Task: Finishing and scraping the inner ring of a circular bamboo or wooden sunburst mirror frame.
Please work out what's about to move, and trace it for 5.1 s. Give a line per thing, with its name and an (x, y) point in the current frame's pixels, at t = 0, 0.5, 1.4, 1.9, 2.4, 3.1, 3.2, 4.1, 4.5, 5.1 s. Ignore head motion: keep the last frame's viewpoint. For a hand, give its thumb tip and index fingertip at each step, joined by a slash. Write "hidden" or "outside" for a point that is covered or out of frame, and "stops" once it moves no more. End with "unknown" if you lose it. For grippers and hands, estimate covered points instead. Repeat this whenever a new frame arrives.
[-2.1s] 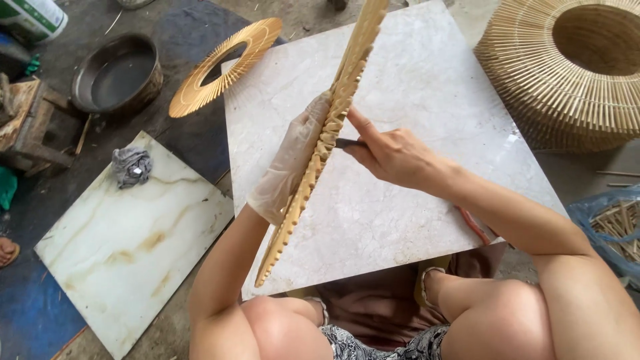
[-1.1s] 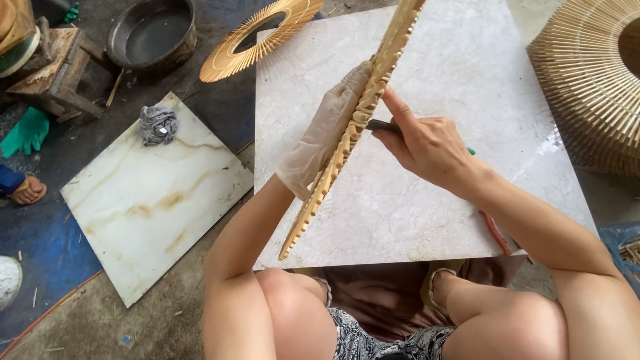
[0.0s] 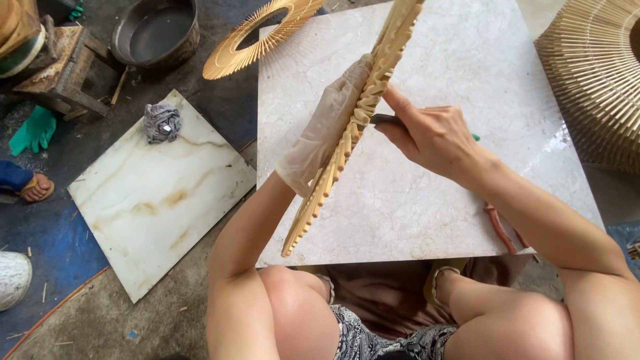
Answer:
large bamboo sunburst frame: (360, 115) (358, 112) (349, 114) (359, 108) (355, 118) (361, 118) (355, 118) (344, 120) (344, 119) (338, 121)
green-handled metal scraper: (398, 122) (394, 122) (391, 131) (396, 119) (393, 134) (456, 129) (454, 123) (385, 141) stops
left hand: (362, 61)/(382, 79) (362, 56)/(386, 71) (357, 66)/(373, 65) (363, 50)/(387, 66) (361, 55)/(383, 69) (359, 59)/(377, 69) (353, 55)/(377, 62) (355, 71)/(371, 71) (354, 73)/(371, 71) (328, 75)/(352, 64)
right hand: (381, 127)/(382, 83) (378, 131)/(384, 81) (371, 139)/(377, 83) (374, 129)/(374, 95) (371, 142)/(377, 94) (374, 133)/(379, 108) (368, 135)/(373, 102) (365, 153)/(373, 84) (363, 152)/(373, 82) (360, 151)/(365, 86)

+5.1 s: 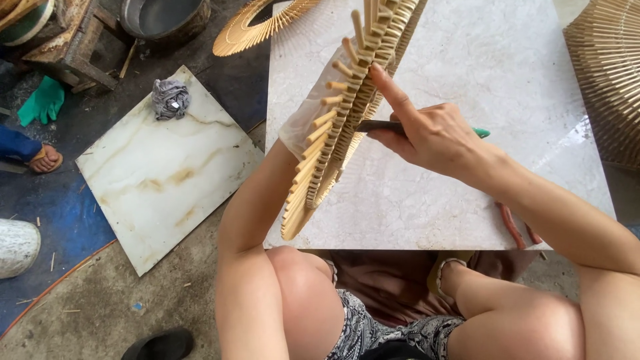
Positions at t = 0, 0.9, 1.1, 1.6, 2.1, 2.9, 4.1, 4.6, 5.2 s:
green-handled metal scraper: (402, 128) (395, 112) (408, 131) (405, 133) (411, 129) (430, 108) (425, 124) (414, 107) (379, 186)
left hand: (343, 59)/(369, 48) (360, 35)/(374, 43) (352, 37)/(361, 49) (357, 60)/(368, 51) (367, 40)/(383, 48) (373, 61)/(390, 55) (355, 52)/(369, 53) (350, 58)/(361, 61) (351, 47)/(369, 52)
right hand: (375, 139)/(384, 70) (395, 125)/(379, 98) (378, 139)/(379, 120) (366, 145)/(370, 92) (378, 139)/(381, 94) (390, 107)/(401, 96) (396, 104)/(387, 84) (386, 107)/(379, 83) (365, 186)/(353, 182)

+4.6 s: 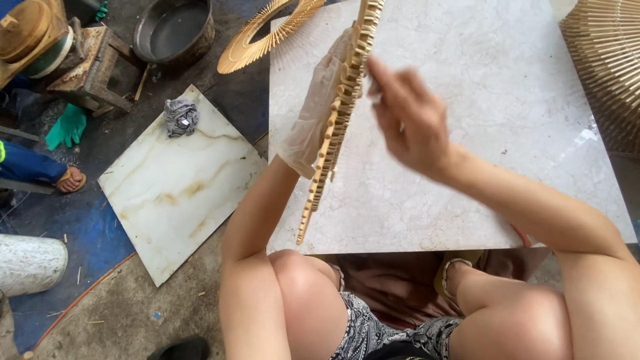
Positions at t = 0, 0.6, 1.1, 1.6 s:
large bamboo sunburst frame: (343, 103) (346, 106) (361, 150) (369, 164)
green-handled metal scraper: (380, 98) (373, 179) (534, 130) (562, 170)
left hand: (345, 57)/(357, 59) (343, 46)/(363, 49) (403, 149)/(389, 134) (347, 172)/(332, 172)
right hand: (376, 102)/(364, 79) (365, 181)/(354, 178) (522, 139)/(536, 116) (420, 172)/(430, 148)

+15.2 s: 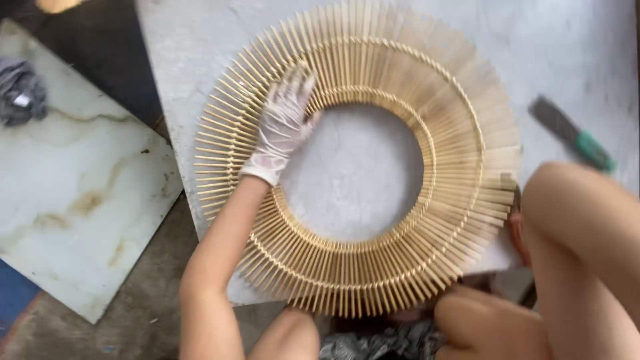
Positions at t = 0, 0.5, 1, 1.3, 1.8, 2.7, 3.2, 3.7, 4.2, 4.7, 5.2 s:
large bamboo sunburst frame: (357, 165) (366, 171) stops
left hand: (328, 116)/(316, 74) (348, 117)/(325, 60) (356, 113)/(339, 55) (353, 108)/(338, 57) (360, 107)/(336, 54) (355, 106)/(340, 56) (352, 108)/(336, 58) (353, 108)/(327, 51) (350, 107)/(328, 51) (349, 107)/(325, 50) (354, 109)/(326, 51)

